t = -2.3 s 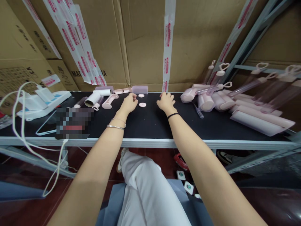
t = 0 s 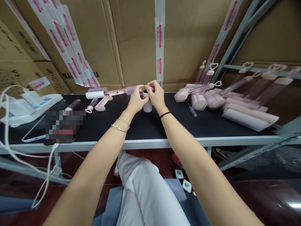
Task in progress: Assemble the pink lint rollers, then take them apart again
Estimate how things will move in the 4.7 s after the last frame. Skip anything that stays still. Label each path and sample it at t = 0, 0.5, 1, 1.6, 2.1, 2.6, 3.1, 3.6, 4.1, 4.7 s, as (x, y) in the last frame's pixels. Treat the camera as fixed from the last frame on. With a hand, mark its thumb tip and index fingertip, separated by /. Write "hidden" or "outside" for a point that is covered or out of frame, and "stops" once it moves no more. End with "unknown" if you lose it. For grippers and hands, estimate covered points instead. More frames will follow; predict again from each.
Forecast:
white lint roll: (147, 104) (146, 102) (147, 102) (146, 99) (146, 99) (147, 99) (152, 96) (148, 100) (145, 100) (146, 103)
pink roller frame: (103, 103) (103, 103) (103, 103) (103, 103) (103, 103) (103, 103) (103, 103) (103, 103) (103, 103) (126, 100)
round pink end cap: (146, 90) (146, 91) (147, 92) (145, 92) (144, 92) (145, 91) (153, 87) (148, 91) (146, 91) hidden
round pink end cap: (136, 97) (136, 97) (136, 97) (136, 97) (136, 97) (139, 99) (145, 109) hidden hidden hidden
left hand: (149, 98)/(144, 88) (150, 99)/(144, 90) (151, 109)/(146, 96) (148, 113)/(146, 107) (140, 108)/(140, 103) (140, 104)/(141, 103) (146, 113)/(146, 100) (138, 109)/(141, 99) (126, 104)/(123, 96) (128, 102)/(120, 100)
right hand: (149, 85)/(147, 86) (149, 85)/(144, 91) (150, 86)/(146, 92) (144, 103)/(143, 90) (143, 103)/(144, 90) (144, 102)/(145, 89) (148, 97)/(152, 85) (145, 102)/(147, 90) (142, 105)/(145, 89) (143, 105)/(146, 90)

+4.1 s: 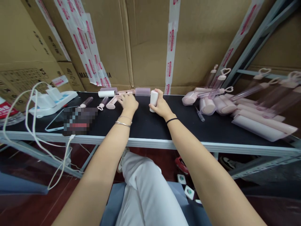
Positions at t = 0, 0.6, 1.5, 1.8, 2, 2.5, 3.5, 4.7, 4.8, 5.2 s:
white lint roll: (154, 100) (154, 104) (156, 98) (157, 98) (159, 98) (159, 97) hidden (167, 98) stops
pink roller frame: (113, 101) (134, 99) (149, 95) (151, 95) (152, 95) (153, 94) (162, 90) (164, 93) stops
left hand: (134, 103)/(132, 95) (136, 101)/(128, 99) (153, 109)/(150, 98) (155, 109)/(153, 95) (157, 110)/(154, 94) (160, 113)/(155, 92) (157, 109)/(157, 103) (159, 109)/(160, 101) stops
right hand: (150, 105)/(153, 90) (151, 105)/(154, 91) (152, 102)/(159, 89) (153, 97)/(160, 85) stops

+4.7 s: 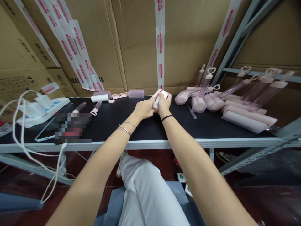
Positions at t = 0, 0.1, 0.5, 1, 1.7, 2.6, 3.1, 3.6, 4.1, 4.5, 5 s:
white lint roll: (160, 99) (161, 99) (160, 98) (158, 100) (153, 100) (148, 102) (148, 100) (153, 99) (147, 107) (141, 111) (146, 97)
pink roller frame: (156, 95) (156, 95) (156, 95) (157, 94) (153, 97) (145, 100) (145, 99) (149, 98) (146, 102) (141, 105) (151, 96)
translucent purple roller cover: (136, 94) (136, 94) (136, 94) (136, 94) (136, 94) (136, 94) (136, 94) (143, 93) (140, 98) (122, 92) (138, 98)
left hand: (153, 110)/(154, 103) (152, 110)/(154, 103) (152, 110)/(153, 103) (156, 110)/(149, 93) (150, 108)/(145, 99) (116, 109)/(111, 106) (132, 93)/(131, 88) (142, 96)/(138, 89) (140, 103)/(134, 96) (126, 93)/(123, 96) (143, 94)/(143, 95)
right hand: (160, 94)/(163, 92) (160, 93)/(163, 93) (160, 93)/(163, 93) (166, 93)/(169, 95) (161, 92)/(166, 95) (146, 99)/(151, 91) (146, 99)/(149, 90) (149, 94)/(155, 90) (150, 96)/(155, 93) (143, 107)/(147, 107) (147, 98)/(148, 103)

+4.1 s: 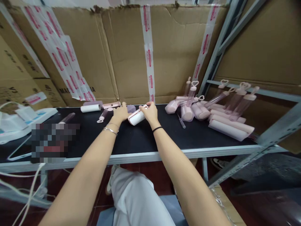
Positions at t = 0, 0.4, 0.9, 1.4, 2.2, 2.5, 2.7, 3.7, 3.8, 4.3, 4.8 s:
white lint roll: (137, 117) (132, 121) (136, 108) (136, 106) (133, 109) (134, 110) (135, 109) (138, 118) (138, 118) (143, 121) (145, 122)
pink roller frame: (136, 112) (132, 115) (142, 107) (142, 105) (139, 107) (141, 108) (140, 107) (139, 112) (139, 112) (142, 114) (143, 115)
translucent purple roller cover: (131, 109) (113, 104) (128, 109) (128, 110) (131, 109) (134, 110) (134, 109) (138, 119) (138, 119) (144, 121) (145, 122)
roller handle with heart loop: (103, 116) (103, 116) (103, 116) (103, 116) (103, 116) (103, 116) (103, 116) (145, 104) (145, 105) (156, 97) (149, 95)
left hand: (131, 113)/(125, 106) (117, 103)/(115, 106) (134, 105)/(134, 106) (132, 104)/(131, 105) (134, 105)/(132, 103) (135, 102)/(135, 101) (131, 103)/(133, 105) (141, 106)/(141, 99) (137, 104)/(139, 102) (142, 121)/(142, 113) (143, 123)/(143, 114)
right hand: (140, 107)/(146, 104) (134, 118)/(138, 117) (139, 108)/(140, 113) (140, 106)/(141, 110) (136, 110)/(137, 112) (132, 112)/(137, 107) (132, 117)/(140, 107) (143, 109)/(140, 99) (145, 106)/(143, 98) (149, 96)/(149, 99) (145, 97)/(148, 94)

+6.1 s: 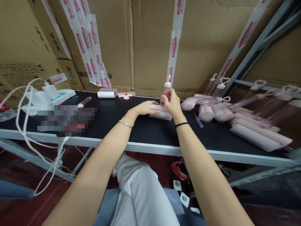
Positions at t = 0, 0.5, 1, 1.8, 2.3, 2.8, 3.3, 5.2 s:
white lint roll: (161, 115) (156, 106) (175, 100) stops
white lint roll: (106, 94) (106, 94) (106, 94) (112, 95) (131, 98) (160, 102) (162, 103) (157, 101)
pink roller frame: (159, 108) (157, 101) (177, 96) stops
translucent purple roller cover: (161, 116) (155, 106) (175, 101) stops
roller handle with heart loop: (166, 90) (161, 86) (191, 97) stops
left hand: (159, 116)/(159, 106) (148, 107)/(143, 99) (142, 102)/(140, 104) (115, 99)/(111, 93) (139, 97)/(134, 92) (135, 101)/(129, 97) unknown
right hand: (163, 97)/(163, 95) (161, 113)/(162, 101) (173, 110)/(180, 103) (169, 107)/(172, 104) (155, 107)/(157, 100) (156, 108)/(159, 102) (163, 109)/(164, 102) (155, 110)/(156, 104)

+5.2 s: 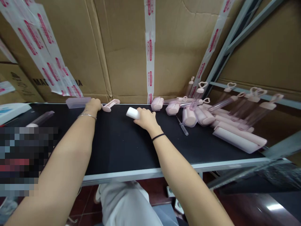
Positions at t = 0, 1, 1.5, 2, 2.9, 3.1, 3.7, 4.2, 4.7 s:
white lint roll: (134, 114) (146, 108) (141, 108) (137, 108) (135, 110) (136, 109) (143, 110) (138, 115) (139, 113)
pink roller frame: (111, 105) (111, 105) (111, 105) (111, 105) (111, 105) (111, 105) (113, 103) (125, 110) (136, 100)
round pink end cap: hidden (132, 106) (129, 109) (125, 111) (122, 113) (123, 113) hidden hidden hidden
left hand: (105, 106)/(100, 107) (129, 101)/(134, 101) unknown
right hand: (136, 121)/(137, 114) (142, 104)/(146, 105) (138, 104)/(140, 107) (132, 105)/(134, 107) (130, 109)/(133, 107) (130, 108)/(133, 107) (138, 107)/(142, 108) (133, 115)/(138, 111) (133, 110)/(141, 101)

